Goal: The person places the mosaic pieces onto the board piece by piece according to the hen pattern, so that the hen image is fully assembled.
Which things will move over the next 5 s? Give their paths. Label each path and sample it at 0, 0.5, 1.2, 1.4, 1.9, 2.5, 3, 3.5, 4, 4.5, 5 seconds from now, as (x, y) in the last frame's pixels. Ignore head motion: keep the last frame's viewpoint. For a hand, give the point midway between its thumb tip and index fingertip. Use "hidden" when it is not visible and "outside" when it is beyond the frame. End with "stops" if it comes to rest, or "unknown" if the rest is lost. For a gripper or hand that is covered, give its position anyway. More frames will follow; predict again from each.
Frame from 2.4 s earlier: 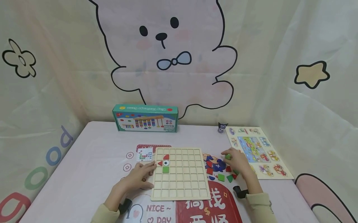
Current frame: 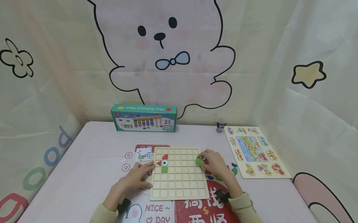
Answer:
light green square tile: (199, 161) (184, 164) (168, 171) (166, 174) (164, 176) stops
right hand: (201, 162) (187, 166) (171, 172) (169, 175) (167, 177) (169, 177) (178, 174) (191, 174) (206, 173) (220, 176) (228, 181)

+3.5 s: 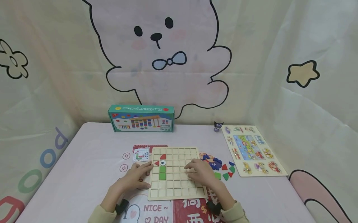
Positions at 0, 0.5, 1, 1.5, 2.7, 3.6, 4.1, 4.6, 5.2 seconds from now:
dark green quarter-circle tile: (226, 177) (226, 177) (226, 177) (226, 176) (222, 175) (196, 175) (180, 176) (169, 178) (164, 180)
right hand: (189, 173) (204, 172) (218, 175) (225, 180) (222, 177) (195, 177) (179, 177) (169, 180) (164, 182)

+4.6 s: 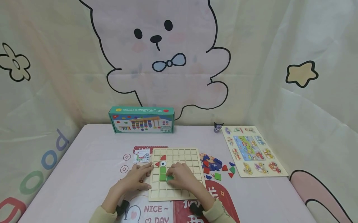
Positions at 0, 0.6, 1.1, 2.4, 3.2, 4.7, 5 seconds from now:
dark green quarter-circle tile: (169, 179) (164, 181) (164, 182) stops
right hand: (169, 181) (164, 183) (167, 183) (167, 186) (190, 175) (220, 179) (217, 179)

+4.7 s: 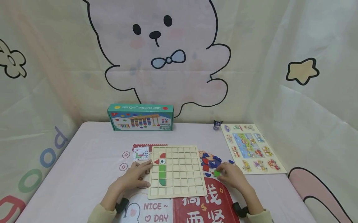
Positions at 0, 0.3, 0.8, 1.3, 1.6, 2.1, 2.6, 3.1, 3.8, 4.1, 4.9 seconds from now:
light green square tile: (217, 173) (215, 174) (205, 174) (193, 176) (185, 178) (173, 181) (169, 182) stops
right hand: (219, 176) (216, 176) (207, 176) (195, 178) (186, 180) (174, 183) (170, 184) (174, 183) (194, 176) (205, 173) (226, 169)

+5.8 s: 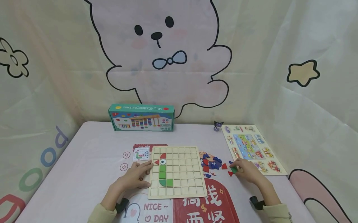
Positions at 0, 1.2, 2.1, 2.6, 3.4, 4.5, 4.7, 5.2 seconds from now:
dark green quarter-circle tile: (234, 170) (222, 168) (198, 174) (183, 178) (176, 182) stops
right hand: (236, 172) (223, 170) (199, 175) (183, 181) (177, 183) (190, 174) (196, 170) (207, 166)

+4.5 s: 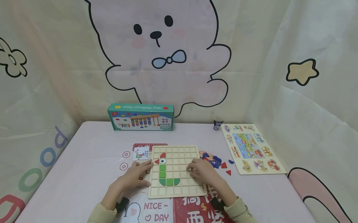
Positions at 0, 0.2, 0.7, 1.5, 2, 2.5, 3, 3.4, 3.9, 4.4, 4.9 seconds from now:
red quarter-circle tile: (206, 161) (206, 161) (206, 161) (206, 161) (206, 160) (202, 160) (194, 162) (187, 165) (180, 166) (173, 169) (170, 173)
right hand: (190, 173) (196, 169) (206, 165) (208, 163) (208, 162) (204, 162) (196, 164) (188, 166) (181, 168) (174, 171) (171, 175)

